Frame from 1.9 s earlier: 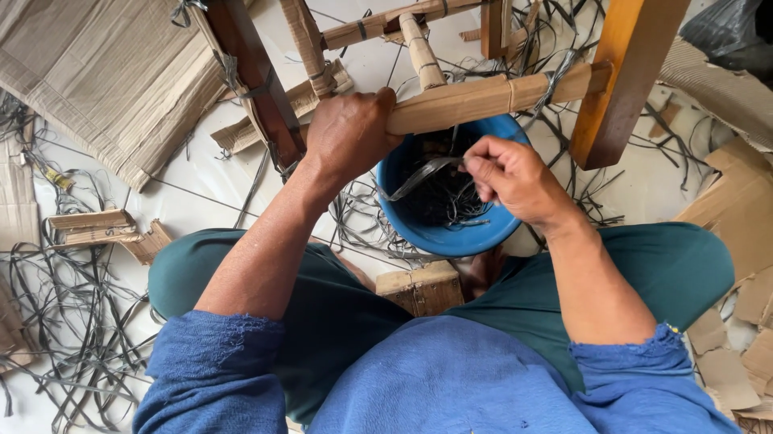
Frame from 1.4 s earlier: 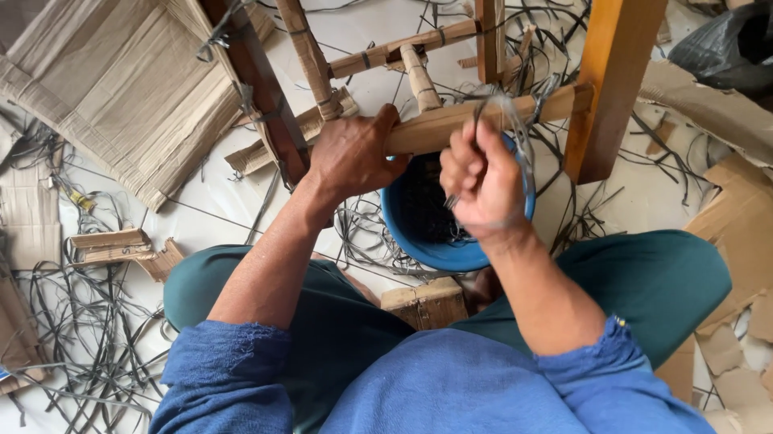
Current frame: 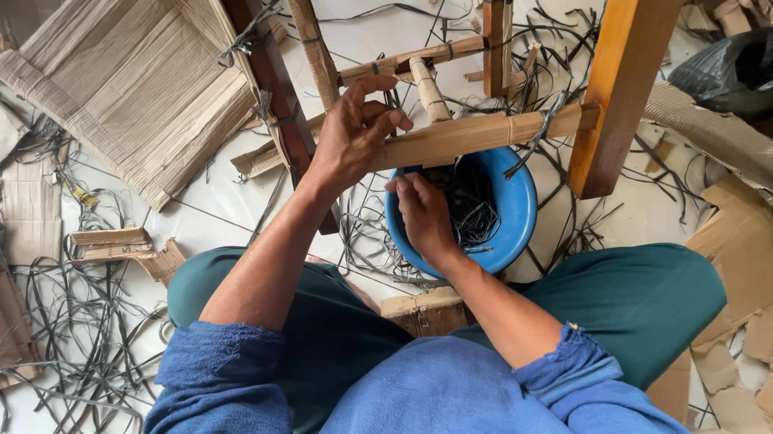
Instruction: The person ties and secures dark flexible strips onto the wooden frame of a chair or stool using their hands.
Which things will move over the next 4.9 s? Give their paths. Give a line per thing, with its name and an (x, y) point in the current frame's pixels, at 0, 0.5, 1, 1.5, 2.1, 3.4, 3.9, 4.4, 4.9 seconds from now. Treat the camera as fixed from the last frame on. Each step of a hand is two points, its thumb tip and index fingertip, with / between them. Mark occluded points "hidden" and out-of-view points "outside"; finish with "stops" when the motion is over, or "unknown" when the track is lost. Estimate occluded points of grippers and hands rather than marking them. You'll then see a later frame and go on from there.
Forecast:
dark flexible tying strip: (396, 163) (400, 161) (402, 127) (394, 108) (397, 115) (391, 138) (397, 144) (397, 139) (397, 146)
left hand: (402, 113)/(395, 89) (400, 123)/(411, 117) (412, 155)/(405, 154) (403, 118)/(394, 149) (405, 115)/(392, 142) (383, 107)/(381, 75) (386, 158)/(400, 141) (386, 135)/(390, 131) (387, 114)/(381, 126)
right hand: (402, 180)/(388, 194) (409, 194)/(401, 200) (405, 119)/(415, 135) (406, 152)/(415, 125) (402, 139)/(411, 149) (405, 146)/(399, 147) (405, 138)/(405, 148) (404, 131)/(405, 140) (412, 161)/(409, 168)

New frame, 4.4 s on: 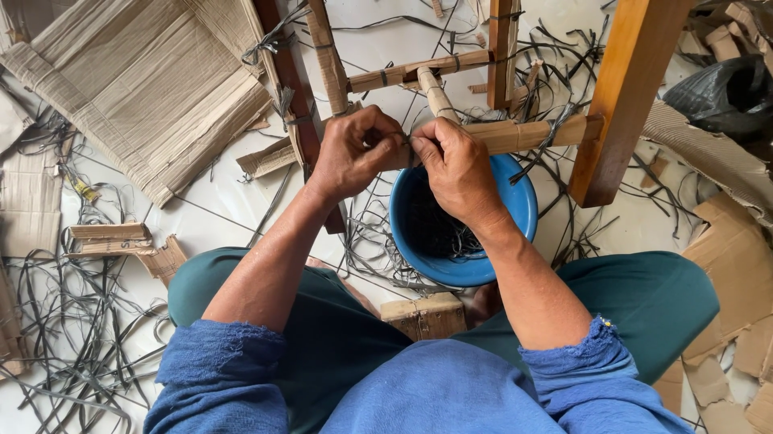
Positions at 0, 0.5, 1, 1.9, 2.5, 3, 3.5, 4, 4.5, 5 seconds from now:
dark flexible tying strip: (408, 143) (407, 151) (406, 157) (406, 159) (410, 161) (406, 160) (405, 152) (408, 155) (418, 163) (436, 153)
left hand: (397, 139)/(401, 136) (399, 119)/(392, 130) (394, 110)/(389, 124) (397, 120)/(395, 105) (397, 151)/(394, 149) (401, 131)/(391, 132) (405, 126)/(379, 142) (406, 140)/(413, 146) (419, 142)/(422, 151) (427, 160)/(435, 159)
right hand: (415, 136)/(415, 145) (421, 166)/(417, 172) (424, 200)/(415, 200) (433, 199)/(432, 182) (421, 182)/(410, 182) (416, 188)/(402, 186) (415, 186)/(401, 191) (414, 188)/(398, 192) (431, 192)/(418, 200) (451, 138)/(455, 149)

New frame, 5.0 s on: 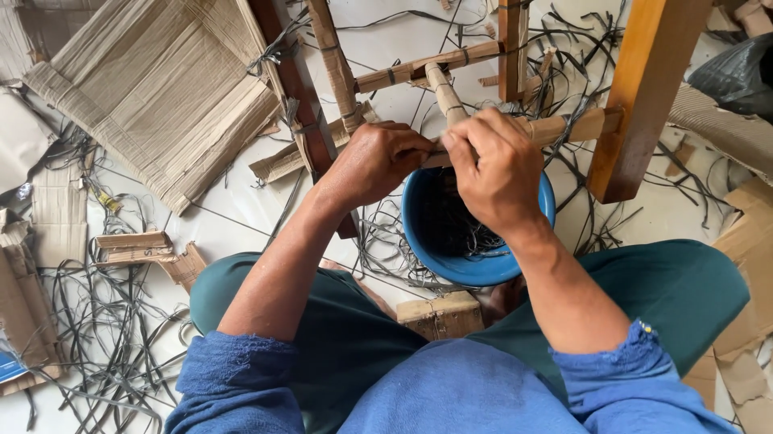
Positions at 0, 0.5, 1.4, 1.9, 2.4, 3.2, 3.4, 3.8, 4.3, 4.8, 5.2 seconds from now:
dark flexible tying strip: (434, 148) (428, 141) (423, 145) (412, 145) (415, 147) (420, 143) (419, 144) (416, 147) (420, 161) (420, 152) hidden
left hand: (425, 155)/(433, 154) (427, 146)/(426, 154) (415, 161)/(417, 129) (411, 156)/(404, 117) (407, 146)/(414, 139) (417, 155)/(414, 149) (417, 154)/(414, 149) (407, 147)/(404, 149) (400, 144)/(398, 147) (404, 140)/(403, 136) (485, 151)/(488, 105)
right hand: (448, 132)/(453, 143) (431, 161)/(435, 128) (426, 135)/(439, 141) (415, 143)/(415, 145) (426, 141)/(423, 148) (425, 139)/(421, 148) (424, 141)/(421, 148) (421, 147)/(419, 149) (438, 183)/(433, 189) (441, 181)/(429, 184) (438, 232)/(432, 235)

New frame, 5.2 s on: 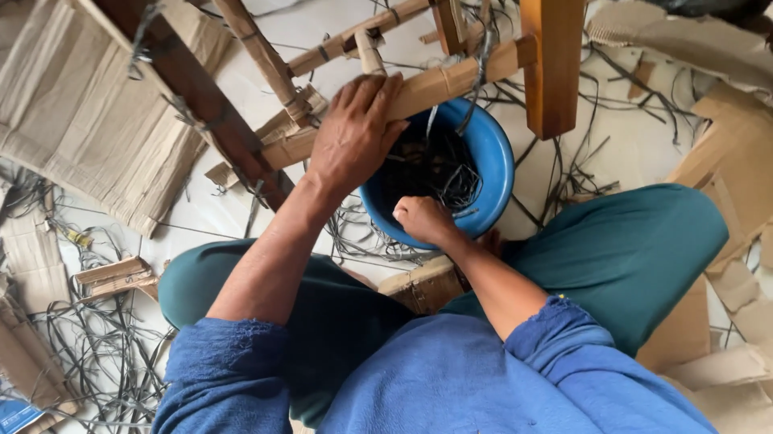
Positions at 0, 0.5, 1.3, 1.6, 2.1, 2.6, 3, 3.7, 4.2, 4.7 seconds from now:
dark flexible tying strip: hidden (452, 185) (427, 150) (404, 123) (419, 121) (415, 119) (413, 107) (401, 125) (406, 116) (404, 113)
left hand: (407, 123)/(397, 75) (401, 120)/(390, 100) (397, 74)/(400, 88) (391, 75)/(390, 97) (402, 73)/(407, 79) (413, 100)/(426, 97) (411, 94)/(398, 122) (397, 116)/(407, 108) (396, 95)/(401, 90) (395, 98)/(388, 104)
right hand: (399, 211)/(396, 214) (463, 186)/(474, 167) (444, 137)/(434, 139) (410, 113)/(406, 112) (431, 148)/(413, 151) (409, 114)/(418, 125) (432, 51)/(440, 19) (386, 140)/(402, 155) (450, 75)/(429, 69) (409, 98)/(400, 100)

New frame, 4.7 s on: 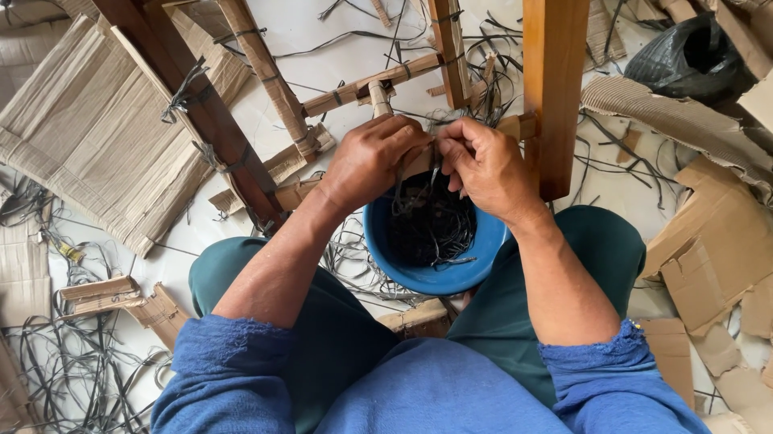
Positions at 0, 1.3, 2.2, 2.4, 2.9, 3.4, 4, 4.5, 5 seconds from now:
dark flexible tying strip: (435, 154) (429, 148) (444, 154) (443, 141) (439, 151) (436, 141) (434, 148) (437, 155) (435, 156)
left hand: (429, 141)/(422, 146) (438, 116)/(436, 122) (447, 154)/(446, 151) (441, 137)/(441, 140) (437, 138)/(437, 127) (412, 145)/(425, 105) (423, 147)/(424, 105) (422, 149)/(424, 101) (400, 134)/(416, 97)
right hand: (440, 142)/(431, 142) (443, 184)/(443, 190) (466, 141)/(451, 139) (439, 158)/(446, 137) (445, 152)/(448, 155) (445, 148)/(442, 147) (441, 145)/(438, 143) (442, 140)/(430, 136) (469, 163)/(453, 184)

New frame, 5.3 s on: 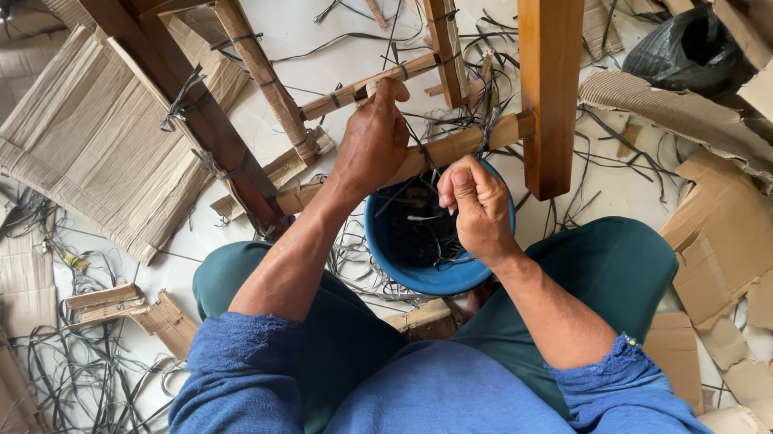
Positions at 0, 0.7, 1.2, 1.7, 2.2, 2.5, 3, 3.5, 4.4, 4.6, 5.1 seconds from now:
dark flexible tying strip: (426, 154) (428, 162) (430, 157) (429, 156) (432, 151) (435, 151) (439, 164) (432, 151) (448, 149) (469, 148) (473, 154)
left hand: (394, 121)/(403, 96) (408, 127)/(413, 129) (403, 131)/(407, 129) (408, 130)/(408, 131) (408, 128)/(407, 129) (406, 132)/(408, 130) (410, 133)/(413, 130) (415, 141)/(415, 134) (409, 158)/(428, 132) (411, 161)/(435, 136) (433, 137)/(430, 139)
right hand: (458, 170)/(446, 198) (496, 138)/(473, 160) (498, 143)/(491, 134) (415, 193)/(419, 199) (474, 148)/(454, 184) (505, 148)/(481, 172) (505, 147)/(485, 145) (461, 151)/(448, 157) (463, 166)/(455, 173) (518, 163)/(501, 171) (587, 116)/(569, 112)

